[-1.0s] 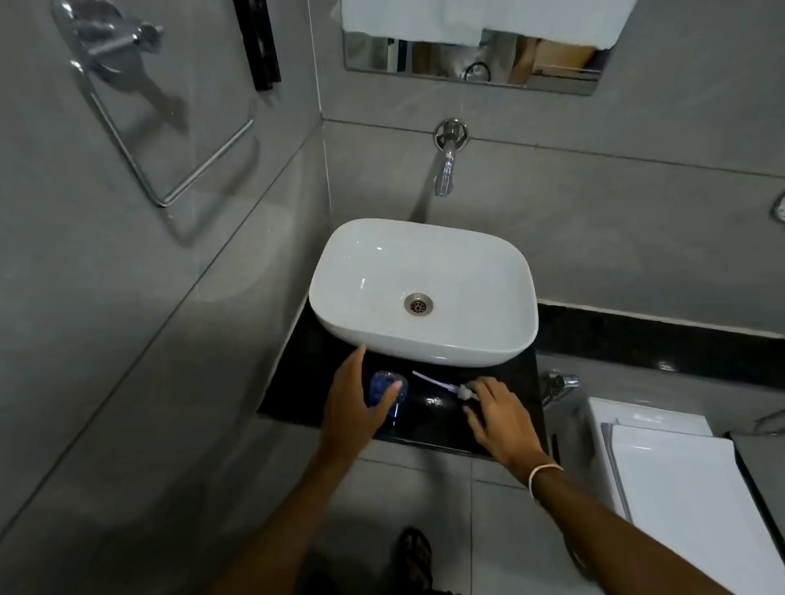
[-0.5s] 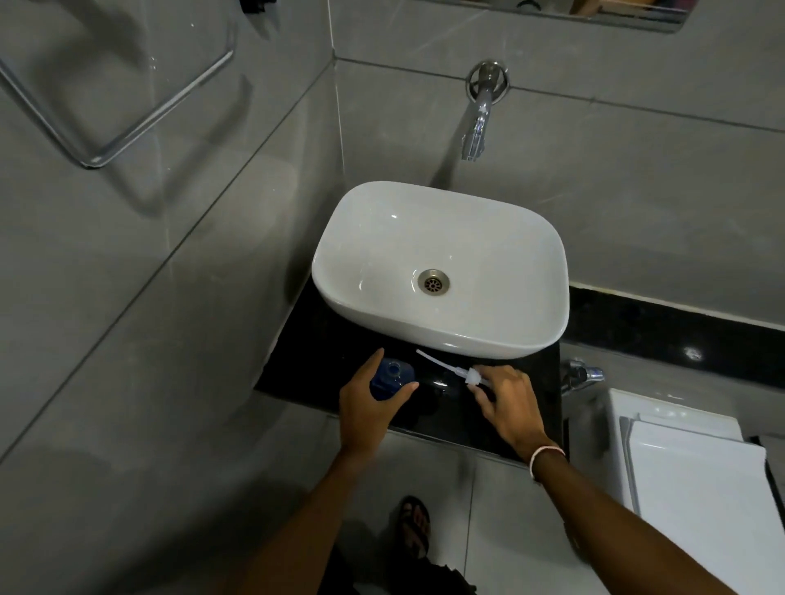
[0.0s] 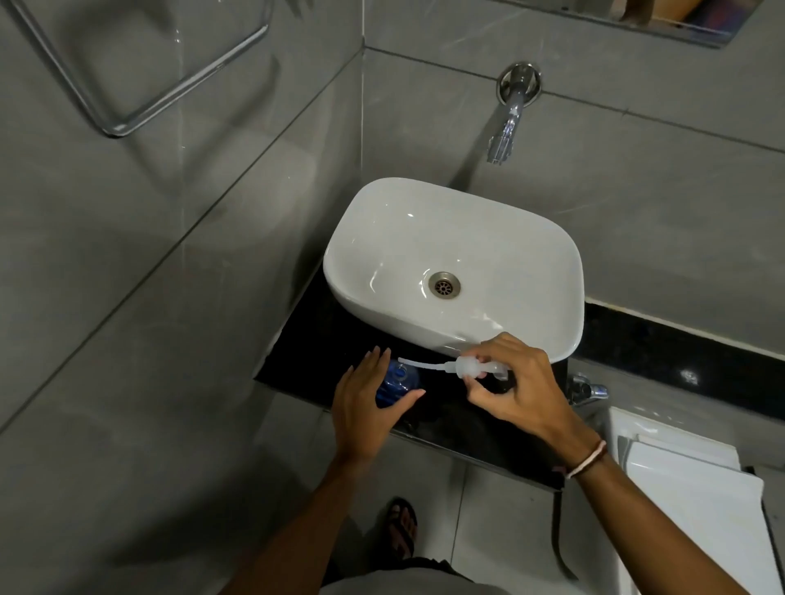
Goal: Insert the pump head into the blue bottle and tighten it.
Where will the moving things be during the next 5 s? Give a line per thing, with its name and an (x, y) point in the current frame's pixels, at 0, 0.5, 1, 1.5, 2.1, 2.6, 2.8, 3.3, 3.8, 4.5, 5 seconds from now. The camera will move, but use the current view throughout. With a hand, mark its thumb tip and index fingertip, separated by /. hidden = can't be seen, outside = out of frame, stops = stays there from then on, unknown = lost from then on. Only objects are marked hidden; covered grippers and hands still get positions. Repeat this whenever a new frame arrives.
white pump head with tube: (469, 367) (422, 361) (402, 371) stops
right hand: (467, 381)/(463, 365) (417, 373)/(414, 353) (380, 383)/(399, 360) (394, 389)/(400, 352) (397, 389)/(406, 361) (390, 387)/(400, 363) (395, 388)/(394, 361) (388, 387)/(394, 363) (394, 380)/(388, 361) (392, 381)/(394, 357) (380, 370)/(401, 366)

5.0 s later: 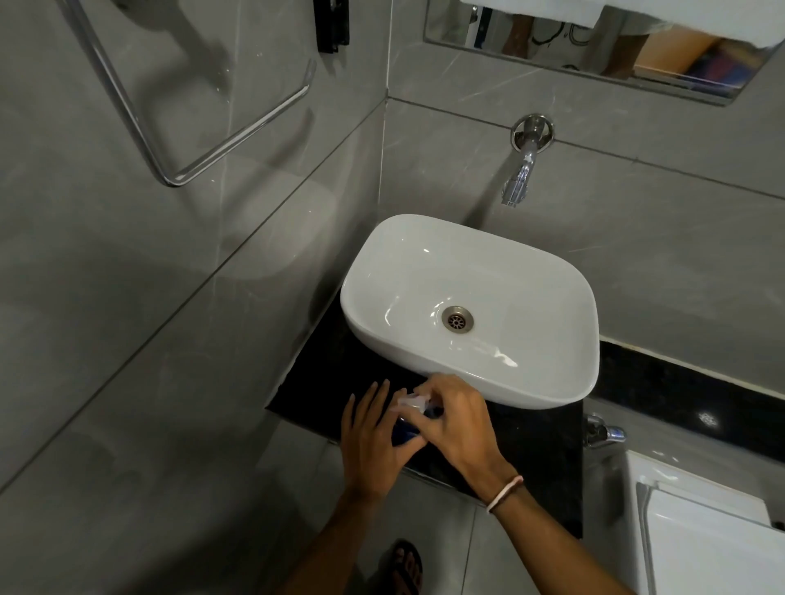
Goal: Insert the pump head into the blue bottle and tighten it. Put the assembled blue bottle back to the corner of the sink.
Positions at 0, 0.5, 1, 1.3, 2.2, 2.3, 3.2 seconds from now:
small blue bottle: (408, 424) (409, 419) (411, 419) (410, 421) (411, 421) (411, 421) (322, 368)
white pump head with tube: (415, 404) (418, 398) (417, 403) (416, 404) (415, 404) (415, 405) (321, 352)
left hand: (422, 436)/(396, 398) (428, 426)/(397, 393) (429, 429)/(397, 393) (425, 431)/(396, 394) (424, 431)/(399, 396) (422, 430)/(399, 396) (338, 375)/(315, 343)
right hand: (395, 404)/(415, 400) (407, 402)/(418, 393) (420, 425)/(408, 382) (413, 428)/(407, 382) (405, 418)/(403, 383) (400, 420)/(401, 383) (348, 363)/(343, 350)

